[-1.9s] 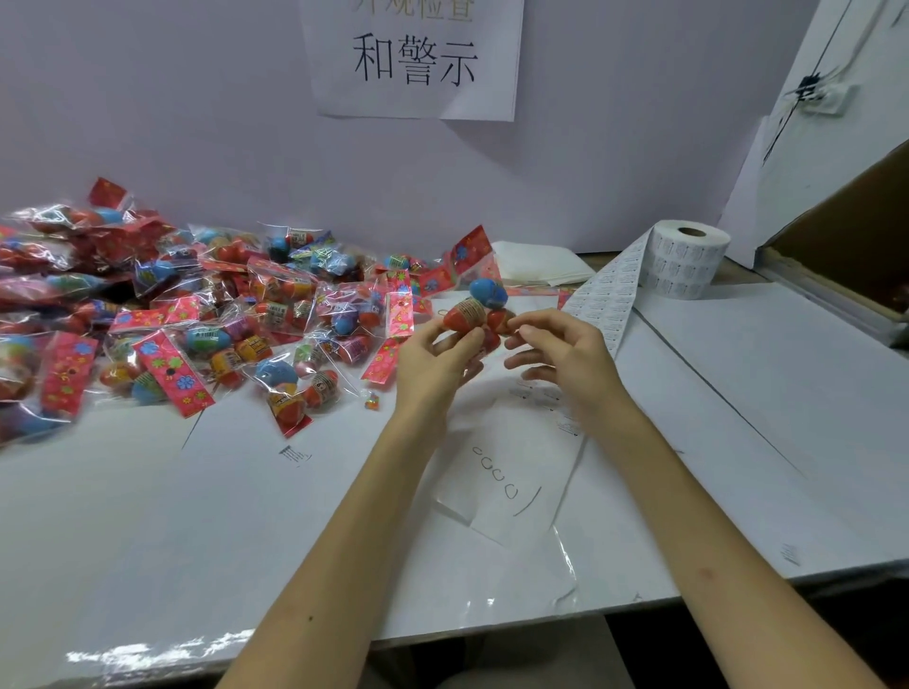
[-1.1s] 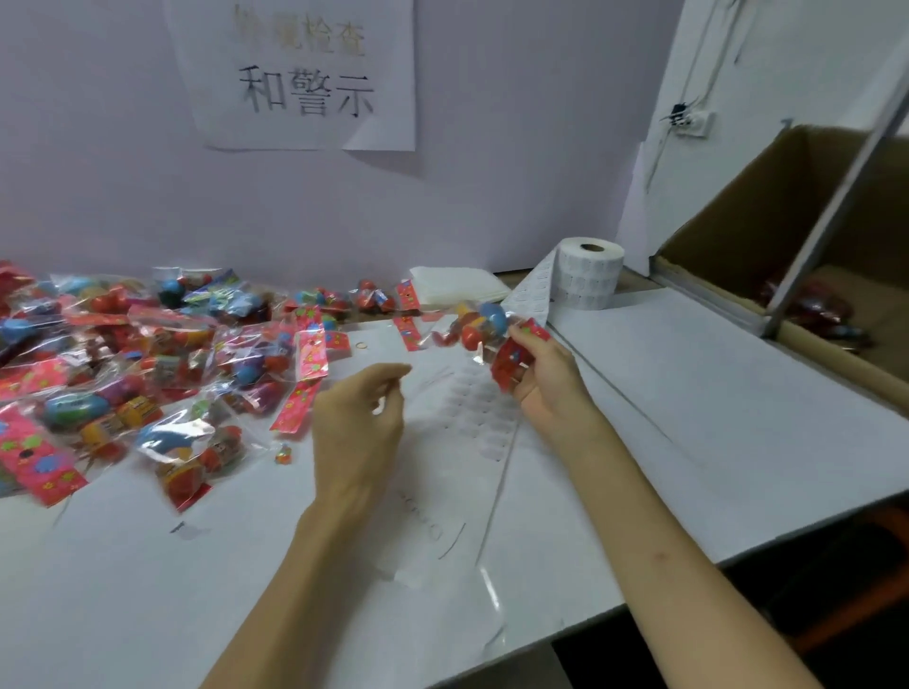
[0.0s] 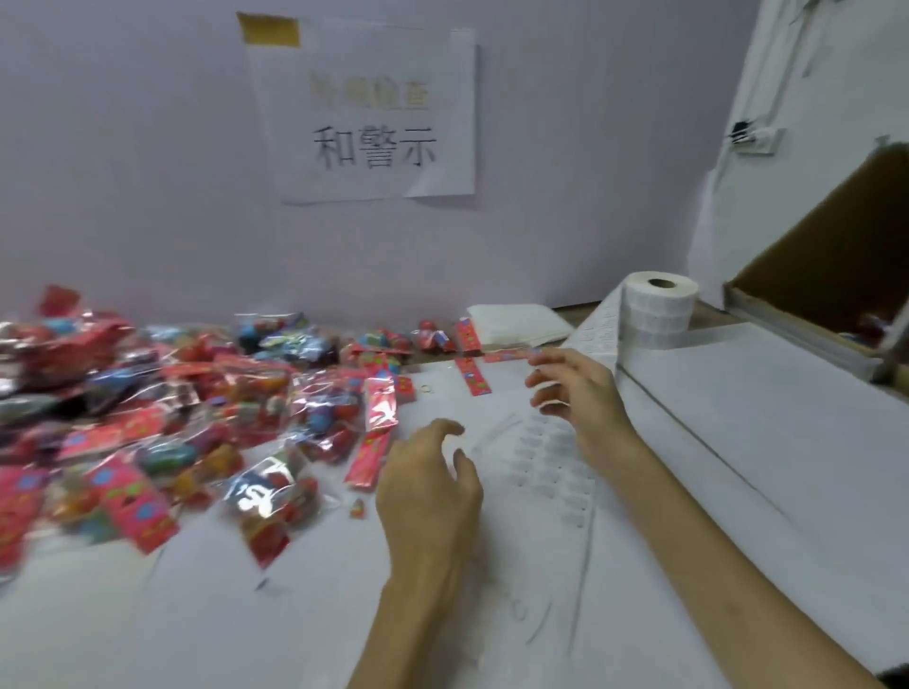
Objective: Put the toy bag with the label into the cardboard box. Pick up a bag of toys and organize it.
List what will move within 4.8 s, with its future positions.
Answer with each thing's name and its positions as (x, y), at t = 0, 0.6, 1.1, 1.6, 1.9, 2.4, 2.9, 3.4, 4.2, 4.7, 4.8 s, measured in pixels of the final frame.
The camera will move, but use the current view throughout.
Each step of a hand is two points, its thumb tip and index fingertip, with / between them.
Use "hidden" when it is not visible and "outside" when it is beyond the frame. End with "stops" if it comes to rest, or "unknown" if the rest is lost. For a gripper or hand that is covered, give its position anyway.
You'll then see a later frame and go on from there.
clear bag of toy eggs with red header: (335, 408) (335, 408) (339, 413) (341, 409) (347, 408) (374, 389) (434, 396) (424, 418) (446, 443) stops
left hand: (458, 451)/(465, 425) (361, 453)/(358, 423) (357, 454)/(346, 406) (392, 446)/(341, 395) (369, 443)/(353, 419) (378, 424)/(353, 390) (401, 412)/(412, 394) (422, 398)/(428, 400) (438, 405)/(439, 410) (448, 428)/(454, 429) (452, 427)/(456, 426)
right hand: (547, 372)/(533, 366) (531, 413)/(513, 412) (530, 410)/(512, 409) (523, 407)/(504, 408) (518, 411)/(499, 413) (516, 417)/(496, 418) (481, 400)/(466, 399) (459, 432)/(451, 414) (463, 428)/(479, 443) (463, 424)/(471, 441) (463, 425)/(471, 441)

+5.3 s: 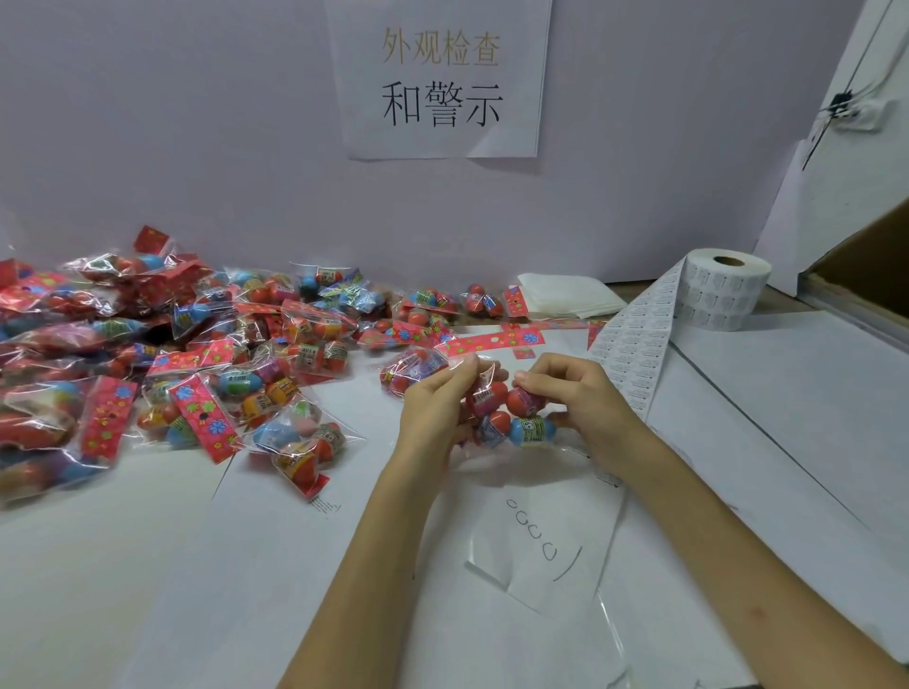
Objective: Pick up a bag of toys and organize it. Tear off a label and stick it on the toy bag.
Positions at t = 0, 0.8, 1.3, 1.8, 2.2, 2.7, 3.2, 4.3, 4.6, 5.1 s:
clear bag of toy eggs with red header: (500, 393) (506, 396) (525, 357) (501, 354) (514, 371) (489, 368) (441, 372) (436, 383) stops
white label strip from roll: (579, 460) (579, 460) (579, 460) (579, 460) (579, 460) (579, 460) (579, 460) (581, 443) (581, 445) (587, 434)
left hand: (475, 353)/(500, 366) (474, 345)/(502, 357) (522, 366)/(517, 347) (498, 366)/(505, 366) (512, 366)/(513, 379) (482, 356)/(493, 368) (464, 368)/(397, 341) (528, 449)/(540, 385) (531, 448)/(545, 387) (537, 447)/(548, 386)
right hand: (510, 375)/(526, 392) (515, 371)/(532, 387) (534, 346)/(528, 359) (532, 347)/(520, 355) (526, 369)/(530, 374) (515, 367)/(505, 370) (555, 466)/(540, 424) (547, 424)/(546, 411) (554, 419)/(544, 412) (564, 393)/(558, 395)

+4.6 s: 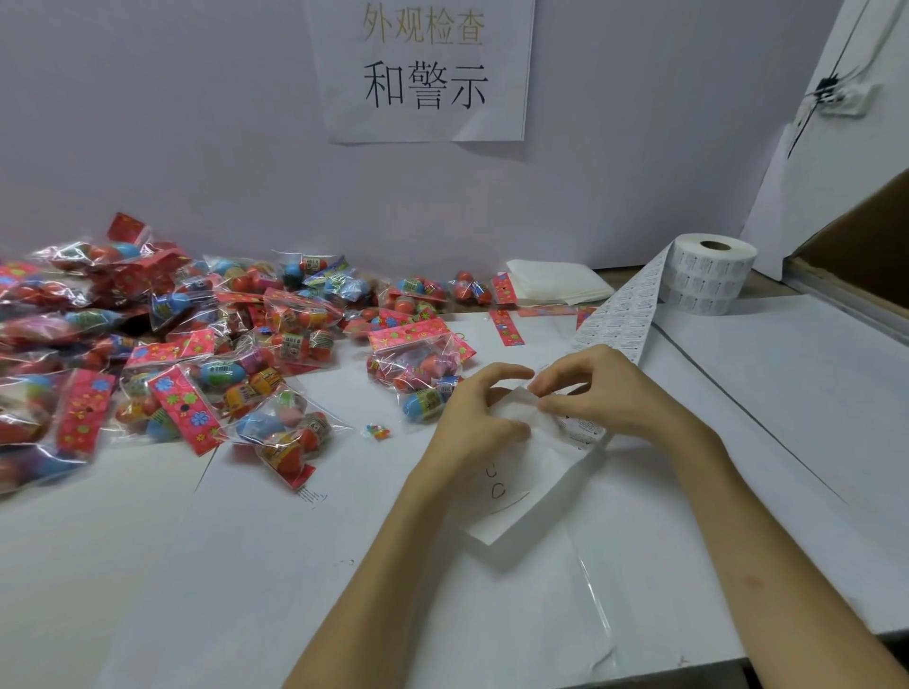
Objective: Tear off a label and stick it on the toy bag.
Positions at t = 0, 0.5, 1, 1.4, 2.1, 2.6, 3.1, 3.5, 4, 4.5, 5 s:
clear bag of toy eggs with red header: (423, 369) (423, 369) (423, 369) (423, 369) (419, 363) (484, 327) (528, 343) (519, 350) (507, 352) (413, 339) (413, 336)
small white label: hidden (544, 378) (525, 372) (526, 363) (536, 348) (553, 313) (553, 307) (553, 303) (553, 297) (484, 323) (476, 330)
left hand: (519, 433)/(532, 373) (525, 432)/(535, 371) (524, 399)/(529, 369) (512, 389)/(537, 367) (446, 384)/(438, 356) (456, 336)/(464, 331) (500, 348)/(509, 364) (521, 375)/(519, 363) (521, 383)/(505, 362) (455, 335)/(455, 337) (454, 334)/(457, 335)
right hand: (542, 404)/(532, 397) (552, 378)/(546, 381) (533, 372)/(526, 371) (530, 360)/(520, 363) (541, 349)/(541, 346) (522, 336)/(547, 312) (544, 334)/(569, 299) (524, 341)/(543, 300) (529, 336)/(550, 298) (533, 322)/(488, 333) (523, 328)/(479, 335)

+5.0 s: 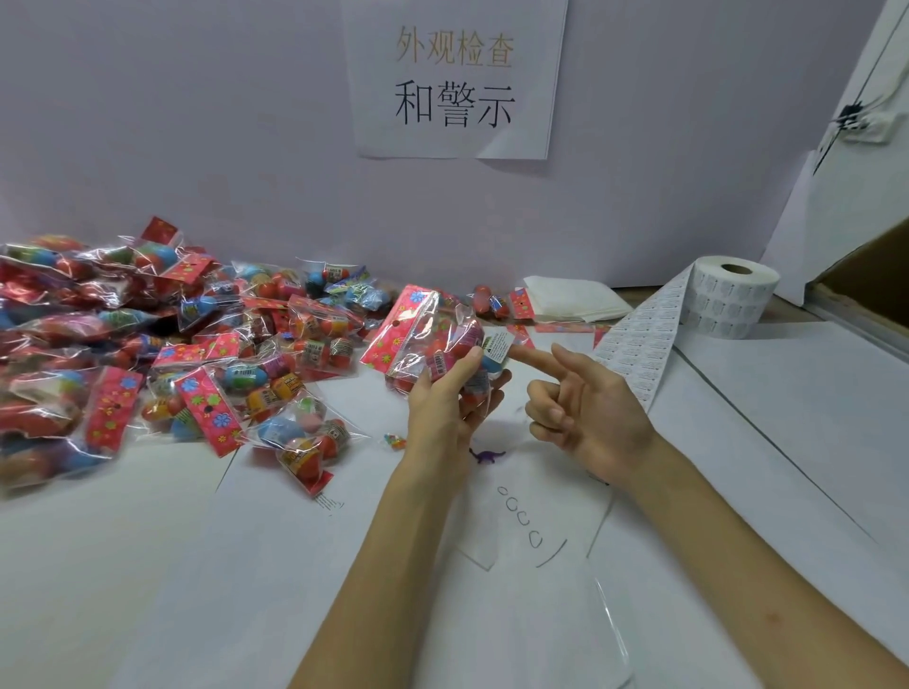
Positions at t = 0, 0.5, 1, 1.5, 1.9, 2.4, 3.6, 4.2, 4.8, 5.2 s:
clear bag of toy eggs with red header: (436, 348) (436, 346) (432, 345) (428, 344) (466, 342) (485, 346) (483, 353) (484, 349) (490, 346) (498, 347)
small white label: (498, 345) (498, 345) (494, 346) (487, 351) (528, 363) (539, 375) (530, 369) (532, 370) (540, 382) (545, 389)
left hand: (476, 348)/(478, 349) (493, 353)/(477, 344) (488, 356)/(464, 348) (485, 363)/(460, 352) (524, 377)/(502, 361) (533, 382)/(511, 367) (522, 381)/(509, 374) (523, 383)/(512, 372) (529, 392)/(519, 376) (537, 396)/(517, 375)
right hand: (545, 345)/(500, 350) (545, 346)/(500, 350) (542, 349)/(498, 354) (542, 353)/(529, 331) (514, 371)/(522, 343) (537, 360)/(531, 369) (522, 375)/(523, 369) (543, 361)/(528, 371) (537, 358)/(535, 375) (536, 371)/(540, 380)

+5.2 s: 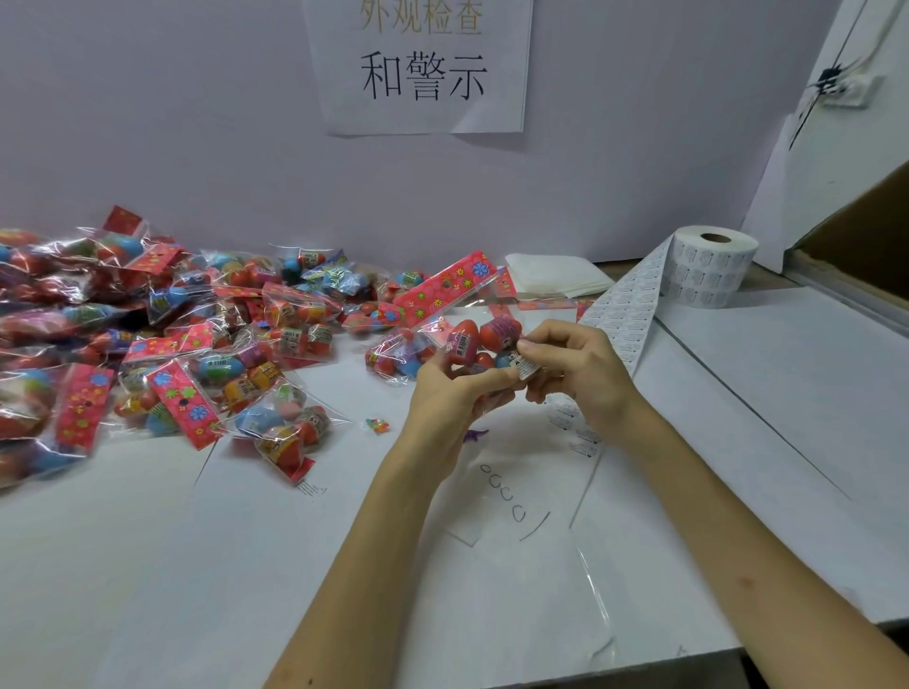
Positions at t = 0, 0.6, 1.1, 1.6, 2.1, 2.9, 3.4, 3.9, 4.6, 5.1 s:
clear bag of toy eggs with red header: (473, 324) (462, 328) (455, 325) (455, 325) (448, 324) (457, 322) (449, 330) (471, 338) (477, 341) (465, 341)
small white label: (524, 365) (515, 362) (510, 352) (510, 351) (505, 353) (511, 356) (501, 365) (513, 363) (526, 364) (509, 373)
left hand: (517, 373)/(497, 353) (506, 359)/(492, 354) (499, 359)/(487, 355) (495, 357)/(494, 356) (493, 354)/(483, 349) (500, 355)/(492, 352) (472, 331)/(474, 339) (489, 342)/(491, 341) (498, 344)/(499, 349) (480, 343)/(483, 347)
right hand: (514, 348)/(518, 356) (515, 339)/(512, 361) (498, 354)/(499, 353) (500, 357)/(501, 351) (511, 355)/(500, 344) (513, 342)/(508, 356) (510, 347)/(495, 340) (491, 372)/(497, 343) (498, 382)/(500, 349) (506, 348)/(505, 362)

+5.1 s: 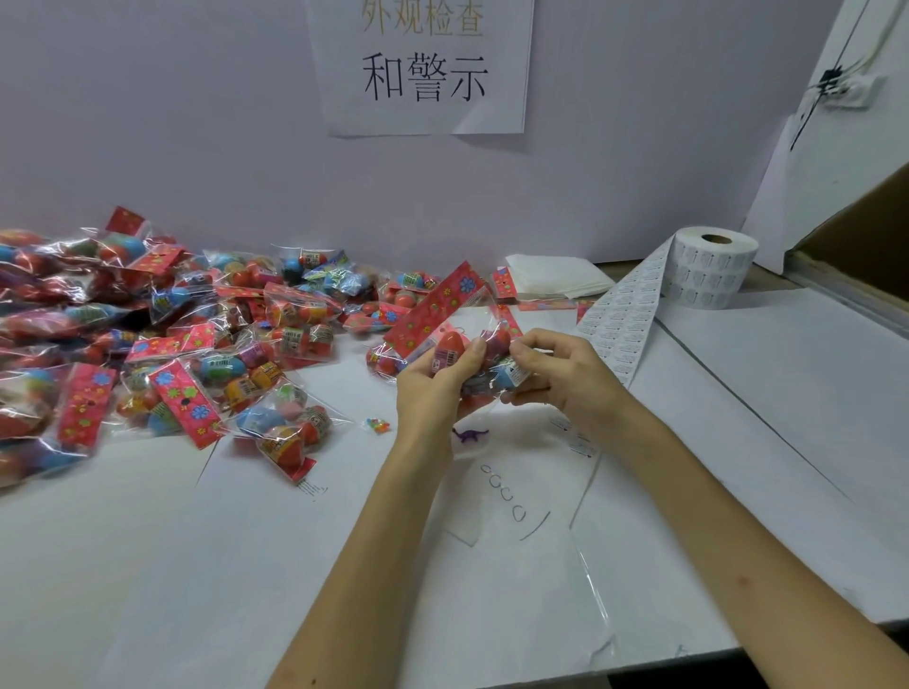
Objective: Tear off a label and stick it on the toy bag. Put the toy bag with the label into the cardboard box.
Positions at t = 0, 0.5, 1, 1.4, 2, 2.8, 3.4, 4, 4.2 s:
clear bag of toy eggs with red header: (466, 341) (488, 354) (503, 382) (520, 387) (556, 374) (593, 294) outside hidden hidden
clear bag of toy eggs with red header: (388, 359) (388, 359) (388, 359) (388, 359) (388, 359) (388, 359) (388, 359) (388, 359) (413, 339)
small white label: (510, 374) (533, 395) (546, 420) (551, 431) hidden hidden hidden hidden hidden
left hand: (481, 343)/(484, 347) (503, 360)/(501, 360) (496, 356)/(505, 365) (505, 358)/(520, 379) (506, 341)/(528, 363) (447, 342)/(470, 347) (471, 357)/(489, 364) (456, 377)/(448, 345) (437, 385)/(435, 379)
right hand: (507, 348)/(506, 363) (518, 328)/(504, 339) (510, 349)/(511, 350) (522, 344)/(517, 352) (592, 327)/(577, 327) (592, 293)/(584, 293) (643, 306)/(633, 295) (496, 396)/(491, 374) (498, 398)/(492, 376)

